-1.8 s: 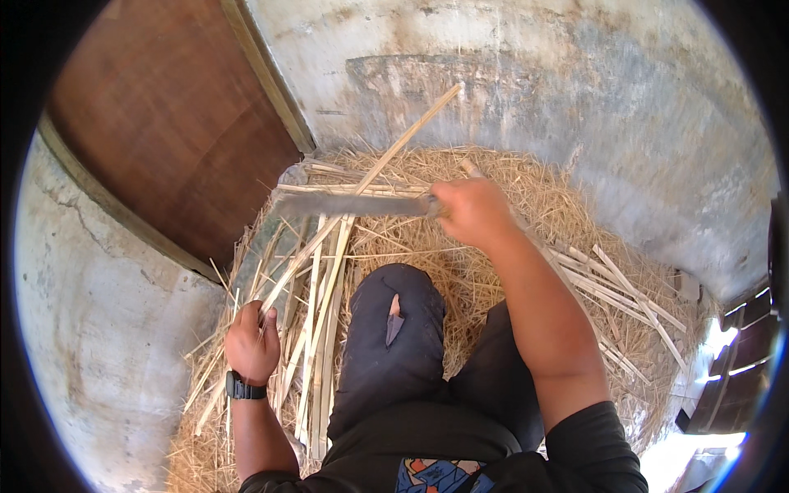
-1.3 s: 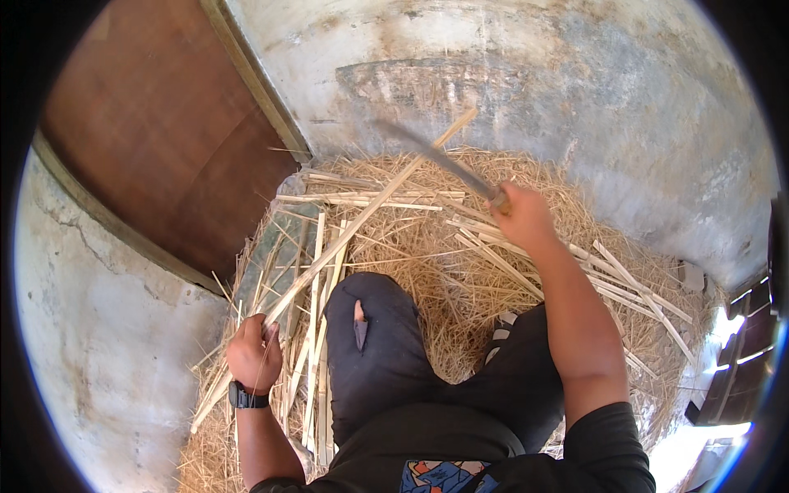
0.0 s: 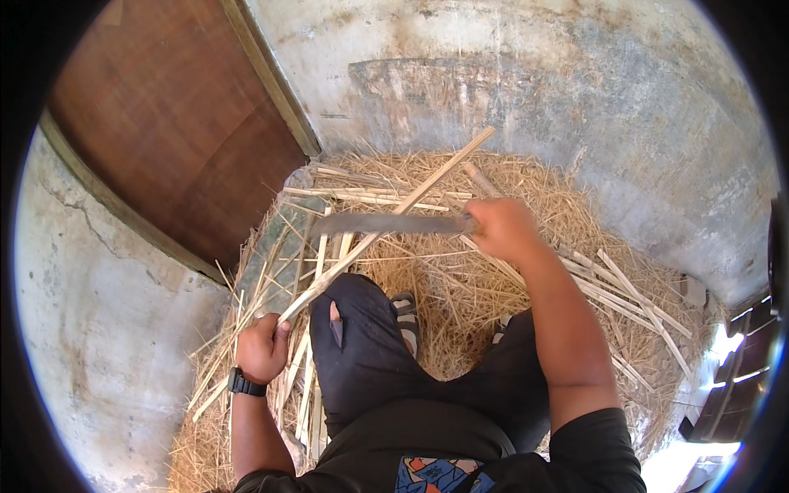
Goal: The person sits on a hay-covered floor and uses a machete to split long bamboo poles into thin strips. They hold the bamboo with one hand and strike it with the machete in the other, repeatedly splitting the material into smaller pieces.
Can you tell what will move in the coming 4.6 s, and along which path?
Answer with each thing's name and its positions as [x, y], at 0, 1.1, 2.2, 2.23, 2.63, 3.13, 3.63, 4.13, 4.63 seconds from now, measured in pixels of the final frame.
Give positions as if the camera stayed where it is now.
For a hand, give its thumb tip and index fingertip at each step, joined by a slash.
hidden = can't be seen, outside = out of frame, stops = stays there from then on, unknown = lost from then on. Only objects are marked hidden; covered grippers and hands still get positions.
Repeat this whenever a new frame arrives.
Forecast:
machete: [404, 223] [405, 232] [410, 191] [398, 201] [476, 143] [461, 150] [399, 203] [387, 244] [401, 209]
long bamboo strip: [351, 255] [344, 229] [362, 227] [362, 227] [357, 232] [357, 229] [362, 211] [389, 225] [383, 239]
left hand: [284, 322]/[279, 324] [288, 296]/[276, 289] [324, 285]/[319, 294] [325, 284]/[320, 293] [317, 298]/[304, 313] [303, 302]/[298, 320] [311, 294]/[312, 314] [322, 313]/[326, 338] [316, 319]/[317, 342]
right hand: [470, 222]/[474, 215] [477, 228]/[479, 220] [467, 225]/[471, 217] [461, 231]/[465, 221] [502, 199]/[508, 191] [492, 202]/[501, 194] [472, 221]/[473, 210] [460, 232]/[462, 221] [471, 225]/[477, 215]

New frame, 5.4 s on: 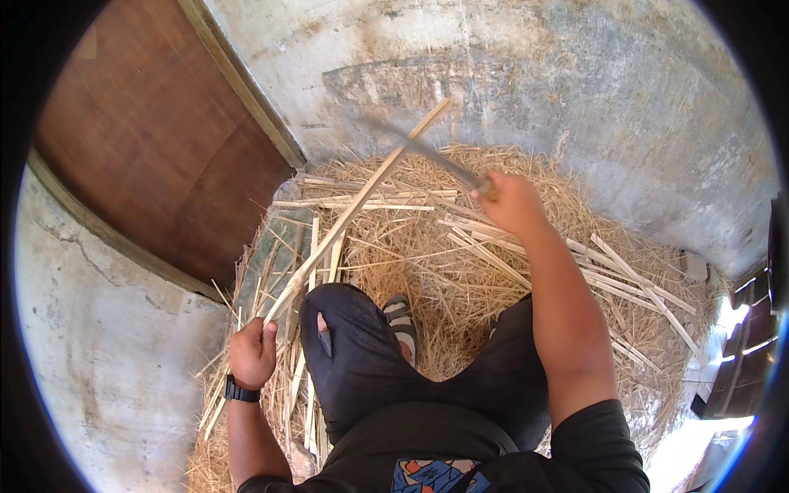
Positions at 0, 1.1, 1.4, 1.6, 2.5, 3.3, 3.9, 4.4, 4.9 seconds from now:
machete: [434, 155] [391, 197] [439, 157] [385, 215] [437, 157] [467, 132] [423, 155] [443, 155] [392, 184]
long bamboo strip: [325, 243] [320, 256] [316, 255] [318, 244] [304, 227] [297, 247] [300, 252] [322, 232] [340, 221]
left hand: [274, 323]/[265, 339] [266, 329]/[258, 330] [265, 326]/[258, 328] [270, 318]/[263, 323] [264, 308]/[256, 310] [262, 313]/[252, 313] [265, 315]/[253, 313] [283, 296]/[270, 293] [315, 266]/[303, 280]
right hand: [477, 198]/[484, 191] [461, 218]/[463, 205] [477, 203]/[484, 192] [443, 240]/[447, 223] [472, 211]/[478, 185] [473, 196]/[486, 175] [437, 215]/[444, 201] [454, 214]/[459, 204] [429, 244]/[439, 233]

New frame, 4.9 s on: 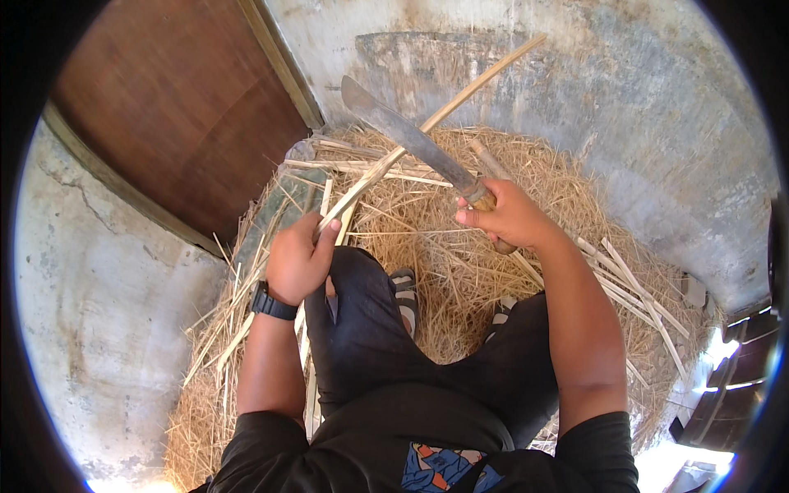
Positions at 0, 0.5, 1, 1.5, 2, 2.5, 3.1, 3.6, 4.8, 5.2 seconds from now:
machete: [428, 150] [464, 123] [483, 119] [513, 127] [510, 114] [378, 254] [387, 247] [396, 225] [384, 246] [455, 155]
long bamboo strip: [367, 180] [396, 181] [431, 186] [425, 202] [420, 199] [401, 224] [404, 220] [405, 218] [408, 222] [410, 224]
left hand: [335, 224]/[319, 238] [370, 222]/[350, 229] [396, 221]/[382, 210] [314, 289]/[298, 262] [292, 299]/[284, 311] [305, 371]/[304, 377] [314, 376]/[313, 377] [316, 373]/[312, 375] [311, 373]/[306, 376] [311, 373]/[305, 368]
right hand: [458, 217]/[467, 208] [460, 185]/[465, 182] [471, 168]/[467, 171] [491, 151]/[487, 162] [489, 157]/[496, 163] [439, 249]/[445, 229] [450, 241]/[449, 225] [458, 239]/[467, 226] [442, 255]/[447, 241] [483, 205]/[490, 195]

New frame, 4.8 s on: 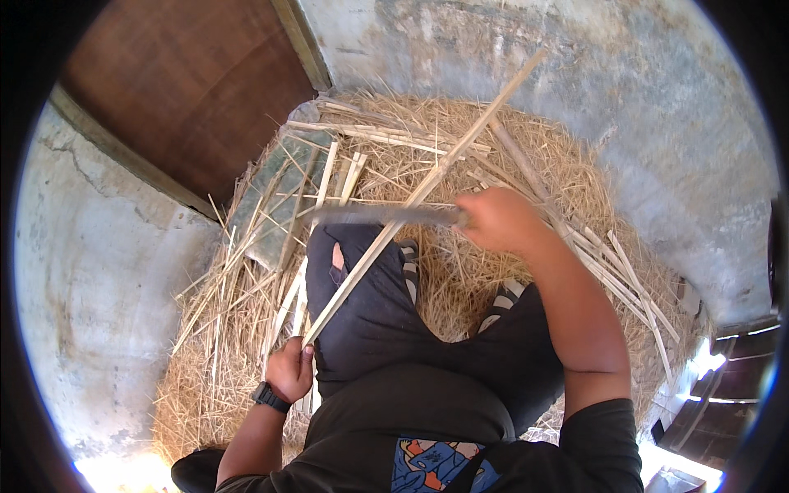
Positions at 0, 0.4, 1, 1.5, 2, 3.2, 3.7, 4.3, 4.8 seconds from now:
machete: [397, 214] [479, 127] [448, 164] [469, 145] [452, 158] [397, 234] [410, 193] [473, 143] [472, 115]
long bamboo strip: [422, 191] [424, 193] [419, 191] [427, 205] [425, 199] [416, 197] [417, 194] [361, 194] [324, 145]
left hand: [308, 346]/[303, 350] [308, 346]/[302, 341] [307, 345]/[303, 339] [305, 350]/[298, 337] [306, 347]/[301, 337] [306, 342]/[301, 338] [306, 342]/[301, 346] [243, 312]/[240, 321] [254, 182]/[237, 171]
right hand: [459, 230]/[464, 215] [504, 181]/[511, 172] [491, 213]/[502, 202] [501, 195]/[510, 186] [493, 209]/[501, 197] [469, 222]/[474, 206] [473, 224]/[477, 202] [491, 194]/[504, 189] [466, 180]/[464, 174]

